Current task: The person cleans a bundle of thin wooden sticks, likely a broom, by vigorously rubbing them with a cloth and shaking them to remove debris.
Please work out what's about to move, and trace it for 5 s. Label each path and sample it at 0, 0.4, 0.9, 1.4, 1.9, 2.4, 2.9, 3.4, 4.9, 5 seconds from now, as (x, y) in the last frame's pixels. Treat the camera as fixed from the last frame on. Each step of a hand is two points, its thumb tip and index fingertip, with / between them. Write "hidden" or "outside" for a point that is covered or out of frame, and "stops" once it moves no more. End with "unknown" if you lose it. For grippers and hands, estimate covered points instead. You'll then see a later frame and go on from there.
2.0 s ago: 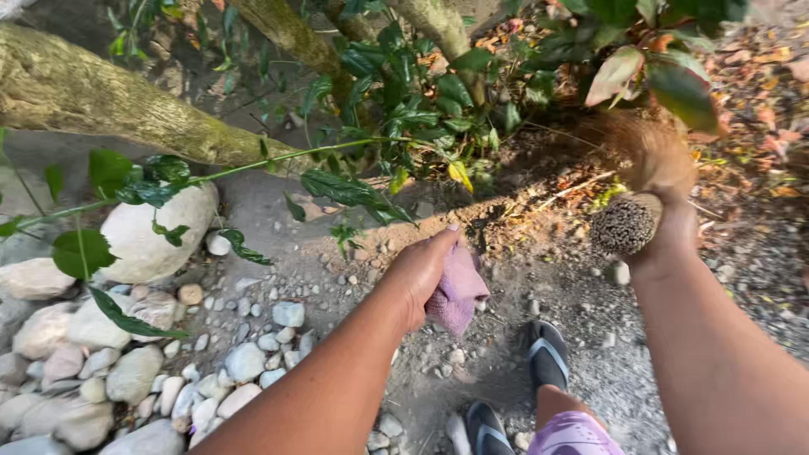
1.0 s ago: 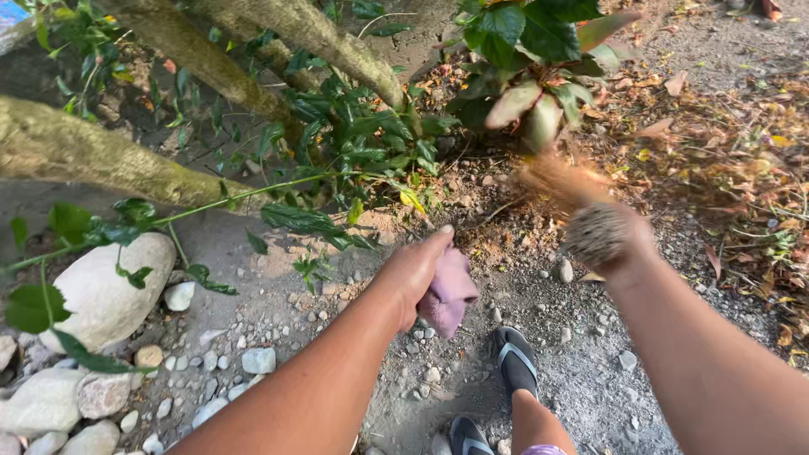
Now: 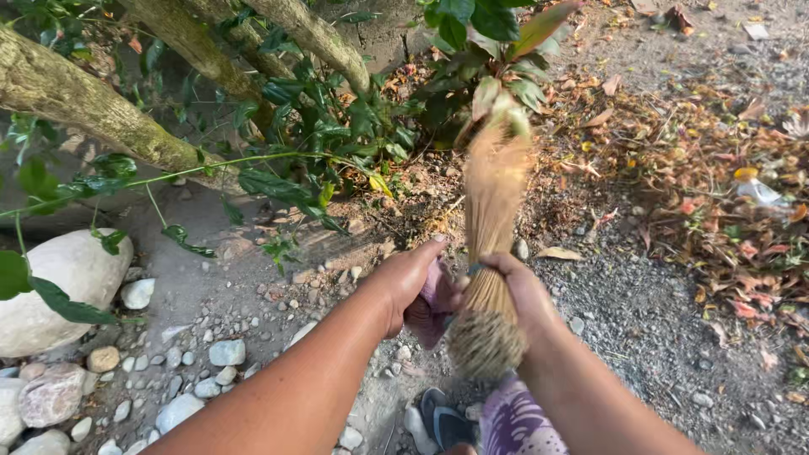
stick broom: (490, 246) (638, 230) (618, 177) (594, 220) (636, 231) (681, 205) (666, 296) (791, 304) (738, 266) (776, 202)
purple cloth: (432, 303) (469, 320) (524, 324) (543, 319) (554, 318) (571, 319) (588, 343) (613, 356) (750, 355) (730, 324)
left hand: (442, 234)/(455, 271) (477, 249)/(481, 276) (522, 259)/(524, 287) (537, 253)/(539, 280) (550, 251)/(556, 277) (574, 249)/(577, 278) (599, 266)/(609, 301) (631, 280)/(637, 330) (773, 233)/(782, 263) (759, 187)/(764, 221)
right hand: (496, 256)/(486, 267) (601, 257)/(588, 264) (613, 200)/(606, 212) (614, 222)/(602, 228) (660, 221)/(640, 227) (715, 202)/(695, 201) (689, 284)/(653, 294) (770, 311)/(729, 314) (743, 234)/(708, 241) (755, 185)/(719, 192)

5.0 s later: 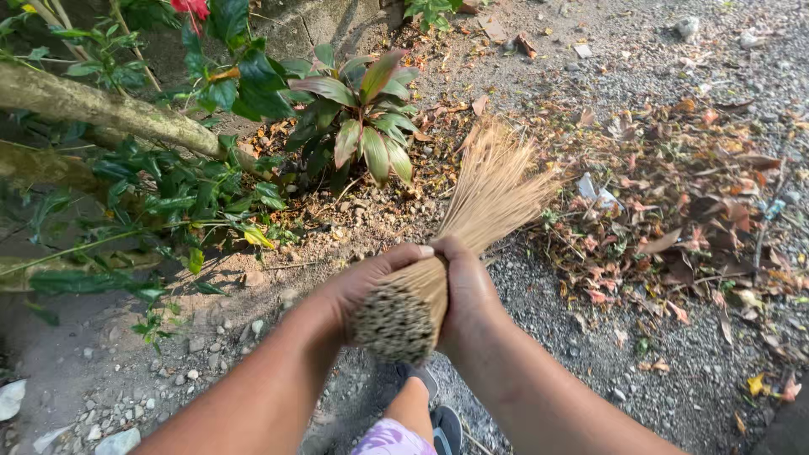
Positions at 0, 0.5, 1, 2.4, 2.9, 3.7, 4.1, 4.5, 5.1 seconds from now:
stick broom: (445, 253) (405, 112) (415, 41) (473, 48) (448, 60) (411, 113) (408, 128) (416, 131) (344, 199)
purple cloth: (411, 368) (349, 138) (373, 90) (384, 108) (368, 127) (369, 149) (360, 175) (334, 207) (286, 259)
left hand: (423, 245)/(438, 271) (351, 82)/(351, 109) (363, 47)/(370, 70) (370, 67)/(385, 82) (348, 80)/(367, 95) (354, 109)/(367, 130) (349, 136)/(364, 154) (318, 157)/(334, 175) (270, 216)/(284, 234)
right hand: (434, 239)/(410, 248) (413, 77)/(395, 80) (400, 8)/(379, 23) (460, 35)/(434, 33) (406, 54)/(383, 58) (434, 89)/(428, 100) (405, 127)/(397, 141) (392, 155)/(391, 169) (342, 219)/(351, 229)

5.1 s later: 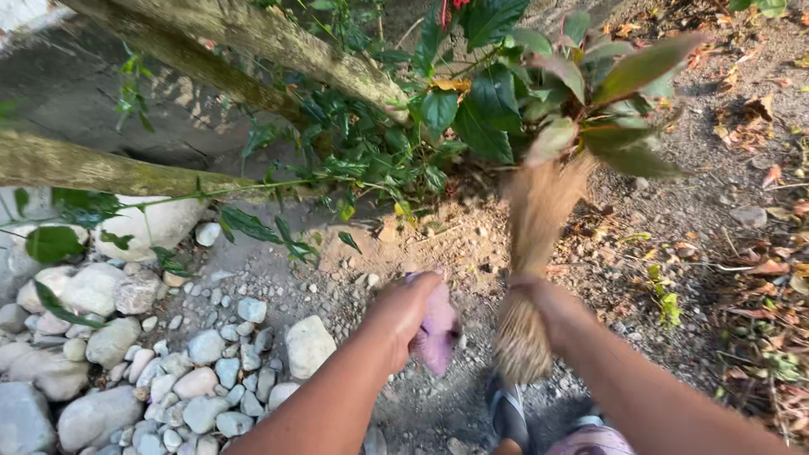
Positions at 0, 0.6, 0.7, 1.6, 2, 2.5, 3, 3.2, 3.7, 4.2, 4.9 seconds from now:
stick broom: (531, 259) (476, 292) (510, 256) (579, 349) outside outside outside (729, 454) (760, 293) outside outside
purple cloth: (436, 329) (441, 330) (438, 328) (485, 391) outside outside outside outside (783, 310) outside outside
left hand: (439, 274)/(445, 291) (437, 285)/(445, 293) (434, 284)/(442, 294) (528, 322)/(517, 353) outside outside (720, 426)/outside (708, 409)/(708, 454) (790, 225)/outside outside outside
right hand: (516, 285)/(521, 296) (476, 313)/(474, 319) (510, 277)/(514, 284) (581, 347)/(560, 365) (728, 429)/(692, 428) outside outside (732, 412)/(689, 415) (803, 236)/(749, 230) outside outside

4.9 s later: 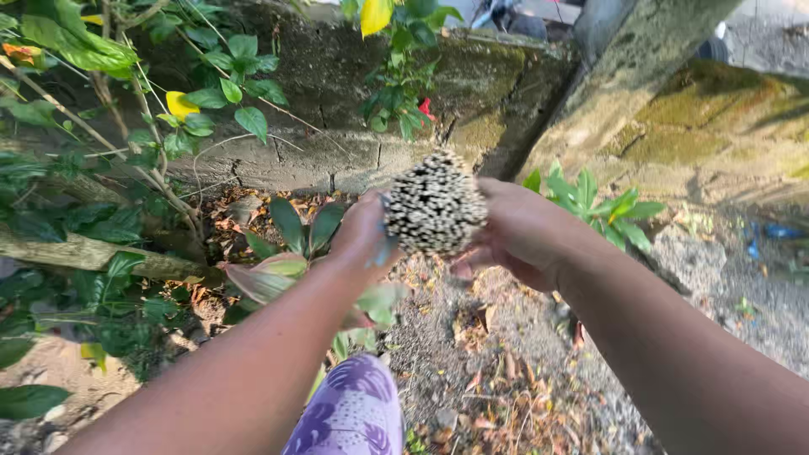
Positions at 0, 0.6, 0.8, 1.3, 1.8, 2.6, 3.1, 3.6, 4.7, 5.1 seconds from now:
stick broom: (430, 206) (350, 117) (342, 86) (287, 78) (185, 101) (139, 125) (126, 123) (141, 111) (140, 137) (138, 136)
purple cloth: (259, 267) (290, 143) (267, 116) (261, 142) (255, 166) (245, 212) (237, 215) (246, 219) (237, 229) (239, 232)
left hand: (385, 188)/(401, 179) (344, 162)/(339, 135) (320, 119)/(314, 93) (270, 119)/(261, 93) (273, 163)/(244, 162) (258, 197)/(242, 209) (251, 197)/(238, 210) (253, 203)/(241, 215) (250, 214)/(238, 229) (252, 220)/(241, 233)
right hand: (453, 207)/(434, 199) (344, 150)/(332, 127) (323, 111)/(318, 92) (283, 85)/(277, 73) (186, 105)/(179, 96) (123, 109)/(107, 96) (138, 111)/(121, 92) (123, 82)/(108, 66) (126, 126)/(104, 107) (124, 112)/(115, 96)

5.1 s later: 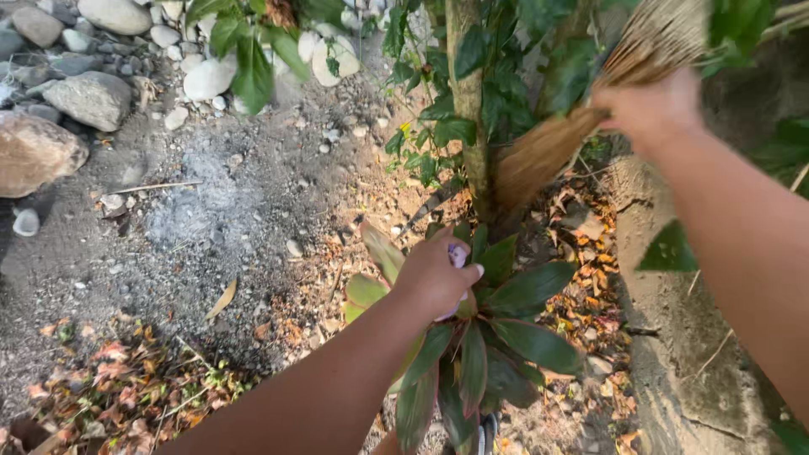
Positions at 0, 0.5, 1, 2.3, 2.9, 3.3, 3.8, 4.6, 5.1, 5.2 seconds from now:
stick broom: (588, 114) (586, 142) (587, 152) (601, 119) (585, 142) (595, 126) (689, 158) (668, 182) (687, 188) (687, 203)
purple cloth: (458, 258) (464, 273) (464, 271) (462, 287) (464, 291) (462, 288) (481, 284) (502, 280) (518, 288) (519, 286)
left hand: (474, 273)/(460, 259) (486, 283)/(470, 270) (486, 281)/(471, 264) (485, 283)/(468, 267) (488, 282)/(461, 247) (484, 282)/(469, 266) (508, 274)/(491, 257) (528, 269)/(514, 258) (546, 274)/(535, 265) (545, 279)/(534, 268)
right hand: (615, 88)/(651, 70) (601, 100)/(614, 86) (591, 139)/(617, 103) (642, 79)/(674, 54) (635, 76)/(639, 70) (598, 116)/(624, 88) (726, 135)/(756, 127) (677, 160)/(687, 152) (705, 157)/(716, 151) (705, 182)/(717, 178)

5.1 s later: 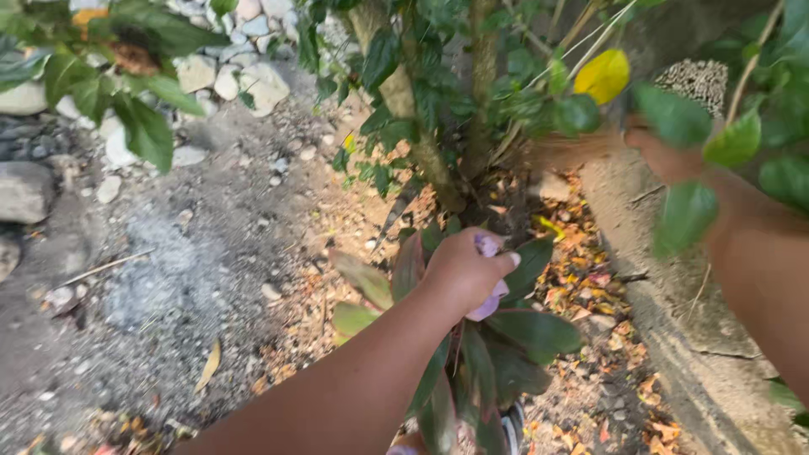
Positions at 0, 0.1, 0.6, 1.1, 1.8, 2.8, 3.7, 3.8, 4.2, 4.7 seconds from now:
stick broom: (626, 133) (630, 148) (610, 163) (632, 180) (641, 141) (586, 149) (581, 90) (565, 125) (563, 98) (533, 104)
purple cloth: (490, 281) (491, 279) (477, 296) (483, 305) (452, 311) (455, 312) (446, 298) (453, 286) (448, 282) (441, 274)
left hand: (514, 260)/(501, 252) (514, 265)/(501, 255) (502, 279)/(489, 272) (508, 285)/(493, 276) (478, 277)/(460, 269) (476, 286)/(459, 278) (465, 269)/(448, 263) (473, 260)/(458, 255) (467, 255)/(454, 251) (461, 245)/(445, 242)
right hand: (634, 98)/(642, 89) (640, 123)/(651, 115) (632, 114)/(642, 105) (665, 131)/(678, 122) (677, 98)/(689, 85) (608, 125)/(619, 120) (590, 74)/(589, 75) (573, 100)/(576, 101) (564, 86)/(564, 88) (615, 51)/(587, 43)

